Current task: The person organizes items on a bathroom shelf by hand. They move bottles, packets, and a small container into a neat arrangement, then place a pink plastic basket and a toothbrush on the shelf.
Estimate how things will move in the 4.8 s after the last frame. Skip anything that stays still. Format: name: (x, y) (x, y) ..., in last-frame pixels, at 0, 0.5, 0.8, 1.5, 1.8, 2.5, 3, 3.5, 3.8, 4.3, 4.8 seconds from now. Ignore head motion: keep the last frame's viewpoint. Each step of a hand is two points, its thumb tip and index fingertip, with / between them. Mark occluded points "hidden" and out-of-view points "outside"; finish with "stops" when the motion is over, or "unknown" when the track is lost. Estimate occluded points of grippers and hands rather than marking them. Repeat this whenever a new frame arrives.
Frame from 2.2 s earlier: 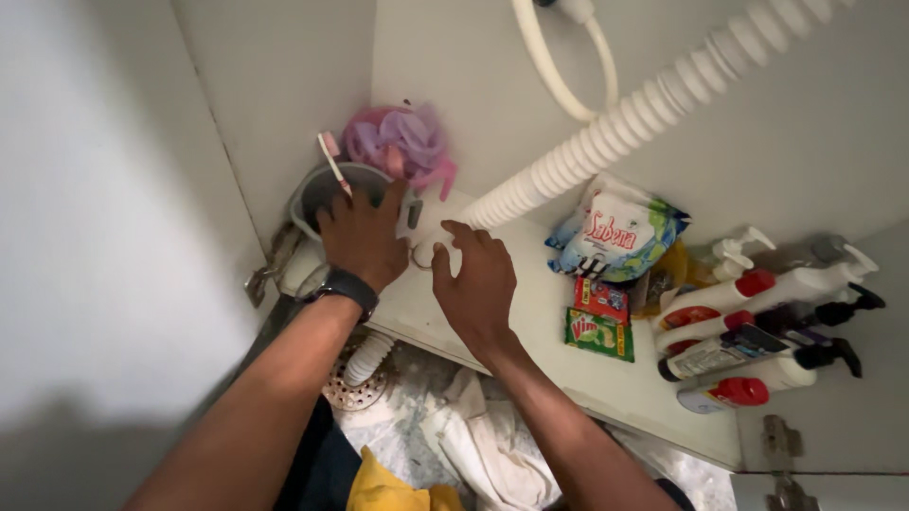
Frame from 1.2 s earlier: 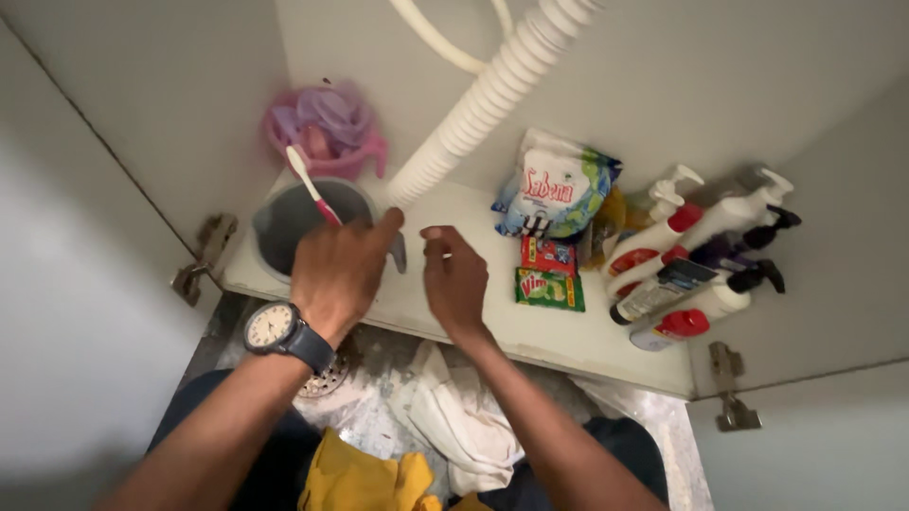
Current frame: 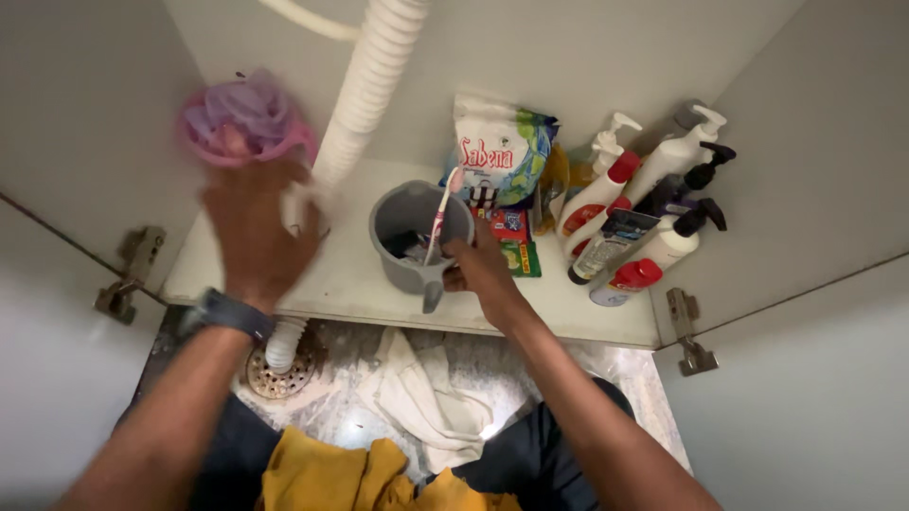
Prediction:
gray plastic mug: (420, 238) (403, 218) (403, 215) (400, 207) (409, 205) (409, 205) (404, 197) (422, 153) (405, 158) (424, 172) (381, 273)
pink plastic mug with purple cloth: (244, 131) (244, 131) (250, 144) (221, 173) (325, 267) (475, 305) (477, 296) (495, 303) (515, 301) (515, 310) (500, 185)
pink and white toothbrush: (442, 217) (424, 197) (424, 195) (423, 183) (431, 185) (431, 185) (430, 180) (448, 142) (419, 132) (441, 150) (416, 257)
left hand: (310, 202)/(300, 177) (284, 214)/(270, 147) (253, 183)/(257, 164) (249, 237)/(241, 198) (342, 339)/(329, 309) (427, 255)/(401, 209) (419, 234)/(400, 215) (438, 193)/(423, 171) (432, 192)/(422, 167) (457, 214)/(435, 191) (406, 327)/(379, 317)
right hand: (450, 247)/(455, 220) (428, 229)/(437, 209) (428, 228)/(436, 209) (412, 226)/(440, 205) (423, 234)/(458, 218) (512, 303)/(493, 268) (523, 292)/(503, 269) (532, 291)/(518, 285) (546, 288)/(527, 284) (554, 302)/(533, 287) (545, 187)/(534, 178)

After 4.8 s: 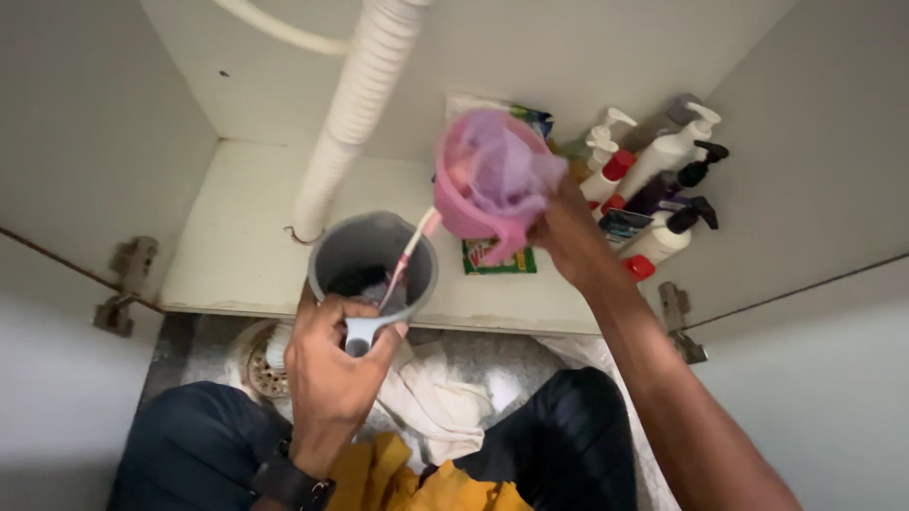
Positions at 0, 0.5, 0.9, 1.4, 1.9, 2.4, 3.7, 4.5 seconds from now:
gray plastic mug: (372, 274) (362, 265) (354, 248) (344, 250) (378, 247) (410, 263) (429, 232) (429, 232)
pink plastic mug with purple cloth: (494, 177) (415, 145) (394, 155) (380, 154) (380, 142) stops
pink and white toothbrush: (408, 258) (403, 265) (390, 255) (385, 259) (415, 265) (474, 238) (566, 191) (470, 250)
black razor-like tool: hidden (354, 267) (345, 252) (344, 253) (376, 253) hidden hidden (442, 213)
left hand: (398, 328)/(371, 318) (389, 334)/(357, 319) (367, 317)/(346, 303) (361, 319)/(336, 302) (390, 311)/(358, 290) (409, 311)/(377, 292) (422, 260)/(423, 253) (422, 170)/(457, 205)
right hand: (540, 179)/(529, 169) (437, 145)/(446, 133) (392, 169)/(394, 164) (390, 171)/(384, 172) (435, 218)/(434, 211) (492, 217)/(491, 212) (549, 184)/(540, 189) (465, 107)/(451, 122)

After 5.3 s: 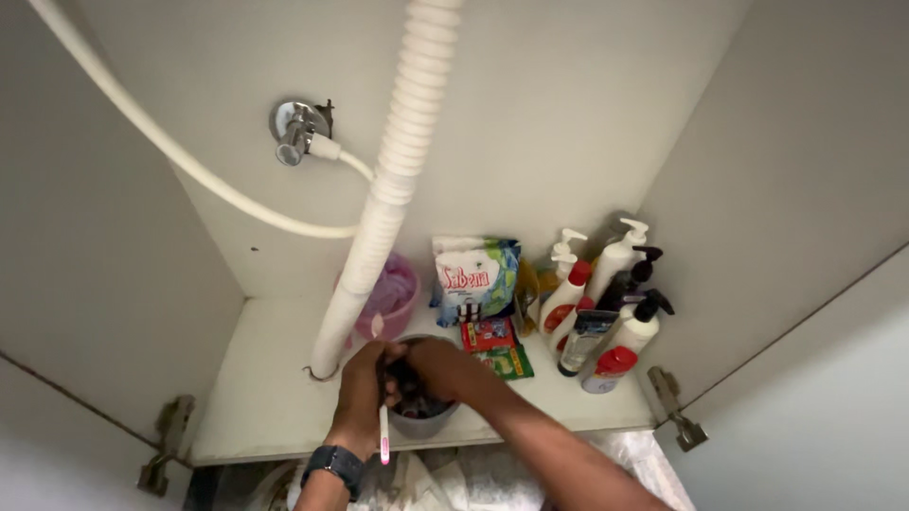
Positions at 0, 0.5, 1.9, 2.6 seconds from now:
pink and white toothbrush: (382, 397) (370, 402) (432, 341) (431, 335)
black razor-like tool: (389, 378) (359, 385) (411, 387) (390, 380)
left hand: (373, 348)/(392, 356) (355, 351)/(369, 362) (405, 386)/(395, 363) (401, 377)/(389, 363)
right hand: (415, 387)/(406, 376) (410, 386)/(417, 385) (437, 388)/(426, 362) (410, 353)/(419, 334)

